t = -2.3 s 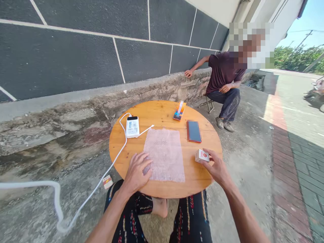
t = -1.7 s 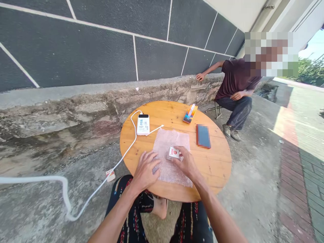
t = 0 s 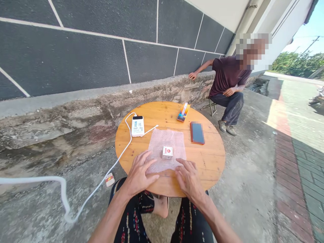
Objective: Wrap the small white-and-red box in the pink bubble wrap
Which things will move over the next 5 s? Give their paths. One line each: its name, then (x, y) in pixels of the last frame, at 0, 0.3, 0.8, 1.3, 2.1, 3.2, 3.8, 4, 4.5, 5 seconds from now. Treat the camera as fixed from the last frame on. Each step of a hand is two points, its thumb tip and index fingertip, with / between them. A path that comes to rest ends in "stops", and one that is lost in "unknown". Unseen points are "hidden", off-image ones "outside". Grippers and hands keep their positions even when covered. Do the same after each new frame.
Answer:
pink bubble wrap sheet: (167, 152) (167, 146) (167, 146) (167, 146) (168, 148) (167, 146) (167, 147) (168, 147) (170, 147) (171, 146)
left hand: (155, 174)/(158, 161) (162, 161)/(165, 155) (167, 150)/(167, 151) (168, 149)/(166, 151) (163, 151)/(165, 154) (146, 156)/(143, 152) (155, 153)/(153, 155) (159, 151)/(154, 148) (159, 153)/(158, 156) (163, 152)/(162, 154)
right hand: (180, 171)/(176, 172) (181, 157)/(178, 158) (179, 149)/(178, 150) (178, 149)/(178, 150) (180, 151)/(178, 149) (171, 159)/(166, 156) stops

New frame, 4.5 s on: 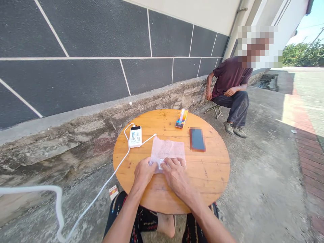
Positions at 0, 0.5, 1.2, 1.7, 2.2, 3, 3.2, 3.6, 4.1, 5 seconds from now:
left hand: (155, 163)/(154, 166) (158, 162)/(158, 164) (159, 162)/(161, 164) (159, 172)/(166, 163) (164, 168)/(169, 167) (163, 168)/(167, 169) stops
right hand: (165, 169)/(162, 167) (165, 169)/(162, 167) (166, 169)/(162, 167) (171, 168)/(164, 168) (174, 165)/(166, 163) (180, 163)/(182, 169) (179, 162)/(181, 169) (176, 165)/(178, 170) (180, 166)/(181, 171) (176, 165)/(176, 167)

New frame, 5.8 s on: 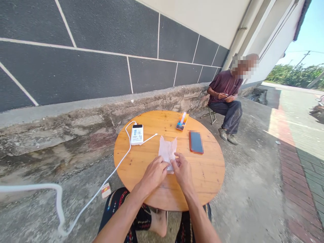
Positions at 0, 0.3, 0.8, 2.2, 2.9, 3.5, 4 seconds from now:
left hand: (165, 167)/(169, 170) (165, 166)/(169, 171) (164, 166)/(167, 168) (165, 167)/(169, 161) (166, 167)/(171, 162) (166, 167)/(173, 160) (166, 166)/(174, 163)
right hand: (173, 160)/(173, 154) (170, 162)/(171, 154) (171, 166)/(169, 157) (173, 171)/(171, 158) (179, 154)/(174, 155) (173, 154)/(171, 157) (178, 155)/(172, 153)

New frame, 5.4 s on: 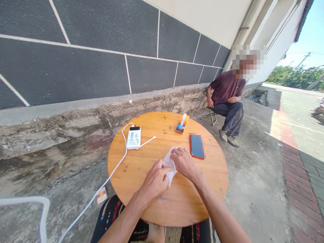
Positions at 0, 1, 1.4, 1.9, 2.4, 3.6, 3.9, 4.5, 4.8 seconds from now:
small white-and-red box: (169, 175) (171, 178) (173, 180) stops
left hand: (164, 176)/(174, 174) (165, 179)/(174, 173) (168, 182)/(175, 175) stops
right hand: (175, 158)/(172, 160) (178, 175)/(173, 167) (180, 175)/(175, 168) (179, 176)/(172, 170) (179, 175)/(170, 171) (173, 161)/(168, 159) (175, 161)/(169, 162) (173, 167)/(169, 171) (174, 168)/(170, 172)

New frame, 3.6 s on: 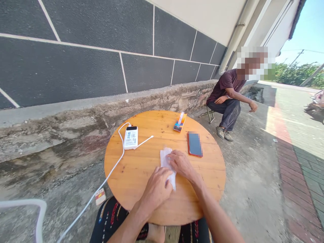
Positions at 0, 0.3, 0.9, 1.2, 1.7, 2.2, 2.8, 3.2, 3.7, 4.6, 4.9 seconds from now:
left hand: (167, 181)/(175, 177) (167, 181)/(175, 177) (167, 181)/(174, 177) (167, 181)/(174, 178) (167, 181)/(175, 177) (168, 181)/(175, 177) (167, 181)/(175, 177) (167, 182)/(175, 177) (167, 182)/(174, 176) (167, 180)/(172, 169) (167, 181)/(172, 171)
right hand: (171, 160)/(166, 158) (172, 160)/(167, 161) (171, 166)/(167, 170) (172, 167)/(168, 171) (166, 162)/(168, 164) (168, 161)/(169, 165) (171, 160)/(165, 155) (172, 161)/(167, 155) (178, 187)/(174, 175) (174, 188)/(169, 175) (173, 186)/(169, 176)

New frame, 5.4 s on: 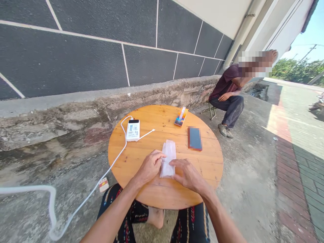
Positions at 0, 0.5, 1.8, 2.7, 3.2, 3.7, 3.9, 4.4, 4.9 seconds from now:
small white-and-red box: (168, 170) (167, 168) (166, 161) (166, 165) (167, 164) (166, 159) (166, 154) (167, 153) (162, 171)
pink bubble wrap sheet: (168, 159) (167, 158) (167, 154) (166, 157) (167, 158) (166, 157) (165, 155) (167, 152) (162, 169)
left hand: (160, 159)/(168, 158) (158, 163)/(169, 162) (161, 167)/(166, 155) (158, 153)/(163, 155) (162, 154)/(162, 157) (164, 154)/(159, 156) (159, 153)/(158, 155) (158, 151)/(161, 145) (162, 172)/(162, 161)
right hand: (174, 175)/(169, 165) (173, 172)/(170, 163) (168, 166)/(165, 157) (169, 172)/(166, 162) (169, 172)/(167, 162) (167, 166)/(166, 161) (166, 161)/(165, 154) (167, 151)/(167, 149) (164, 169)/(164, 169)

